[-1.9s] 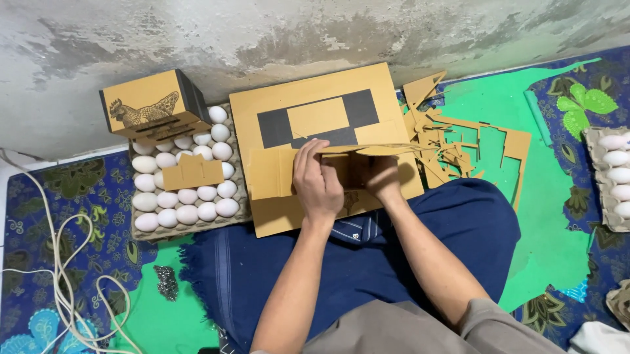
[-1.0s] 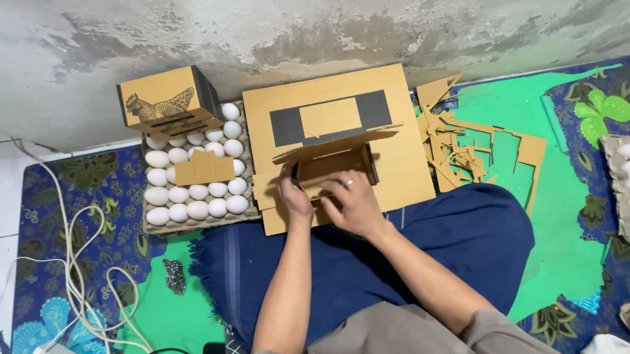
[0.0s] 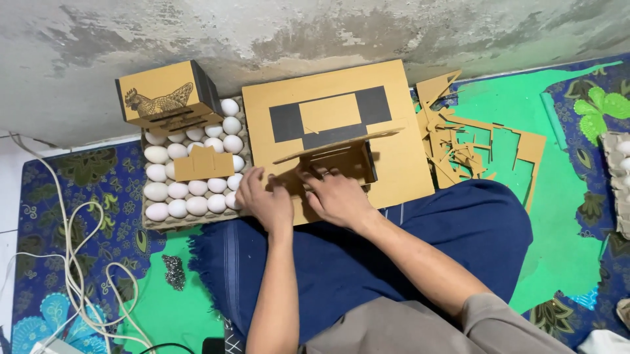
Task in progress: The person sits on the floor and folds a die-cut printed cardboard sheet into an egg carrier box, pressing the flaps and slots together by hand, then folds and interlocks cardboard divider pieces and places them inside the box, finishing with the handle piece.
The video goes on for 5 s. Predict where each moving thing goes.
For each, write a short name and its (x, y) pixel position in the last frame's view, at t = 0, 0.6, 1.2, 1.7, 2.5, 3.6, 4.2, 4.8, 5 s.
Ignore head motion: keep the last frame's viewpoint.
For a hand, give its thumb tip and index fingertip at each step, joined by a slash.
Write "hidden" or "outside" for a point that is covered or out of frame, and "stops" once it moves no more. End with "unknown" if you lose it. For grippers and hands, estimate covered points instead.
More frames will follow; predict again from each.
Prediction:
brown cardboard box with open lid: (335, 164) (335, 163) (335, 161) (338, 159) (339, 160) (332, 151) (317, 147) (315, 147) (311, 148)
left hand: (274, 178)/(264, 170) (273, 181)/(272, 171) (277, 183)/(284, 182) (303, 170)/(305, 169) (316, 170)/(304, 162) (310, 157)/(301, 162) (309, 157)/(298, 156) (308, 157)/(297, 155) (304, 160)/(293, 155)
right hand: (306, 194)/(308, 182) (308, 191)/(305, 171) (312, 192)/(308, 164) (314, 192)/(316, 169) (320, 186)/(323, 160) (367, 163)/(368, 129) (359, 168)/(357, 144) stops

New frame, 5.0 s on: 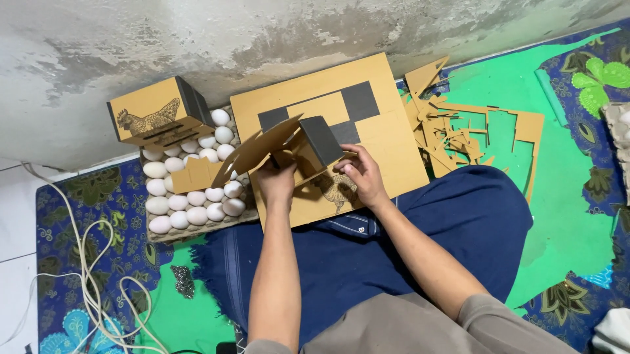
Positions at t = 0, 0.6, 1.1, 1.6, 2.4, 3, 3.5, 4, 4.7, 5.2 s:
brown cardboard box with open lid: (299, 151) (325, 144) (324, 156) (328, 165) (326, 163) (321, 138) (317, 110) stops
long slotted cardboard divider strip: (200, 177) (200, 177) (200, 177) (200, 177) (200, 177) (200, 177) (198, 177) (209, 172) (284, 156) (328, 161)
left hand: (294, 165)/(284, 160) (324, 191)/(294, 156) (315, 198)/(289, 163) (317, 203)/(294, 161) (314, 201)/(290, 158) (288, 173)/(272, 149) (208, 178)/(168, 178) (224, 176)/(181, 157) (269, 156)/(270, 159) (324, 175)/(314, 157)
right hand: (346, 166)/(341, 145) (345, 172)/(361, 132) (350, 180)/(359, 145) (354, 189)/(359, 136) (353, 190)/(359, 137) (342, 167)/(357, 116) (350, 139)/(363, 98) (352, 147)/(361, 113) (351, 145)/(358, 118) (347, 158)/(352, 145)

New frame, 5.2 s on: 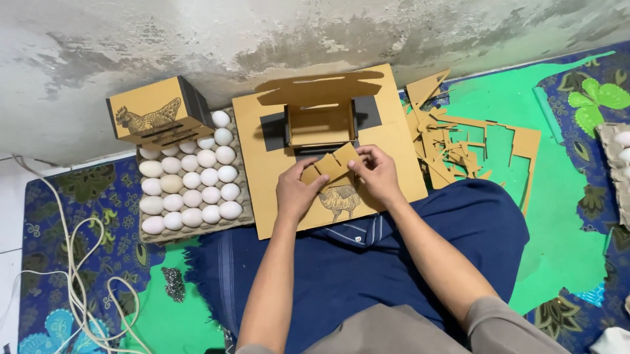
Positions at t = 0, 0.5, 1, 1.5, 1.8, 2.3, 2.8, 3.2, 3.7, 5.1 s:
long slotted cardboard divider strip: (330, 165) (300, 152) (294, 164) (279, 154) (286, 165) (302, 181) (301, 179) (299, 173) (301, 171) (301, 160)
short slotted cardboard divider piece: hidden hidden (332, 181) (339, 165) (344, 161) (339, 160) (334, 153) (327, 152) (332, 142) (334, 148)
left hand: (326, 179)/(316, 161) (297, 170)/(288, 161) (273, 159)/(274, 150) (278, 160)/(278, 156) (306, 176)/(293, 163) (316, 177)/(310, 169) (314, 179)/(313, 169) (312, 174)/(311, 172) stops
right hand: (348, 163)/(354, 151) (336, 178)/(342, 155) (335, 186)/(331, 154) (340, 171)/(345, 172) (353, 164)/(351, 167) (347, 165)/(345, 166) (343, 158)/(342, 148) (334, 161)/(334, 144) (341, 157)/(337, 143) (337, 164)/(342, 135)

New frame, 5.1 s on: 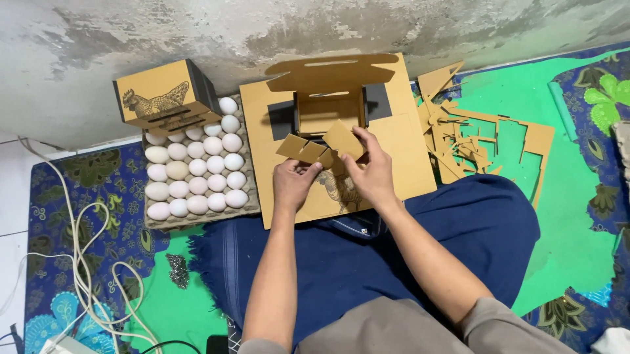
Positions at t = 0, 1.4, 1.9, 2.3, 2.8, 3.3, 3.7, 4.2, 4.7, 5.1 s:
long slotted cardboard divider strip: (310, 152) (310, 154) (308, 154) (306, 156) (303, 155) (288, 150) (284, 149) (290, 154) stops
short slotted cardboard divider piece: (344, 141) (325, 148) (322, 148) (320, 149) (316, 149) (305, 147) (295, 146) (304, 150) stops
left hand: (319, 167)/(317, 167) (313, 164)/(316, 166) (313, 165)/(312, 171) (312, 166)/(310, 173) (309, 165)/(306, 164) (311, 154)/(309, 164) (313, 157)/(303, 146) (311, 162)/(301, 144) (314, 167)/(294, 146) (312, 166)/(297, 150)
right hand: (346, 157)/(353, 127) (332, 164)/(331, 138) (331, 165)/(327, 139) (330, 166)/(325, 140) (328, 167)/(323, 142) (309, 162)/(314, 142) (313, 172)/(316, 145) (324, 157)/(314, 156) (321, 157)/(313, 157) (319, 158)/(311, 160)

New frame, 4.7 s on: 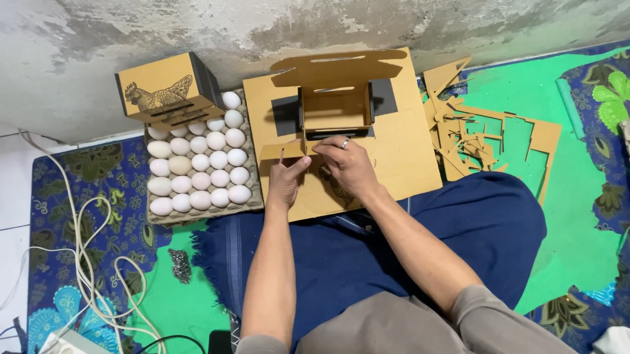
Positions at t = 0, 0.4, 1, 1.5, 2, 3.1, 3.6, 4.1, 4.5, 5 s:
long slotted cardboard divider strip: (292, 150) (290, 151) (292, 152) (297, 143) (302, 141) (304, 155) (314, 132) (303, 133) (312, 137) (318, 140)
short slotted cardboard divider piece: (305, 146) (303, 146) (305, 145) (311, 143) (314, 147) (313, 165) (310, 152) (301, 147) (307, 148) (316, 153)
short slotted cardboard divider piece: (365, 152) (365, 152) (365, 152) (365, 152) (365, 152) (365, 152) (365, 152) (365, 152) (363, 156) (364, 165)
left hand: (316, 162)/(296, 141) (314, 161)/(298, 145) (313, 157)/(303, 141) (312, 157)/(301, 136) (320, 158)/(304, 134) (293, 152)/(295, 148) (306, 158)/(310, 151) (295, 154)/(296, 147) (297, 152)/(299, 137) (304, 156)/(307, 140)
right hand: (324, 152)/(316, 153) (321, 154)/(313, 155) (322, 156)/(315, 155) (322, 160)/(321, 157) (321, 163)/(327, 165) (318, 180)/(327, 181) (322, 163)/(329, 171) (336, 181)/(337, 182) (370, 167)/(356, 150) (376, 160)/(377, 151)

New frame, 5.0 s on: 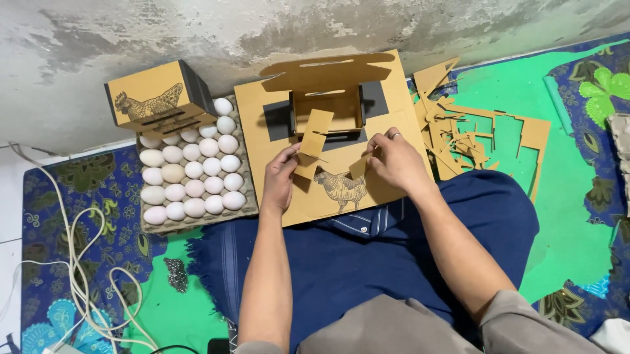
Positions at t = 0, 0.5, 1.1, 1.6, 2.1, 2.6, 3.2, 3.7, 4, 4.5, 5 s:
long slotted cardboard divider strip: (313, 144) (314, 147) (312, 150) (312, 156) (314, 160) stops
short slotted cardboard divider piece: (311, 156) (310, 157) (306, 161) (302, 165) stops
short slotted cardboard divider piece: (359, 167) (345, 141) (324, 143) (322, 150) stops
right hand: (371, 162)/(372, 153) (355, 155)/(359, 153) (335, 161)/(339, 154) (327, 171)/(337, 146) (326, 172)/(328, 137) (326, 173)/(327, 138) (329, 173)/(329, 138) (327, 172)/(327, 140) (330, 169)/(325, 142) (328, 161)/(321, 140) (329, 170)/(322, 148)

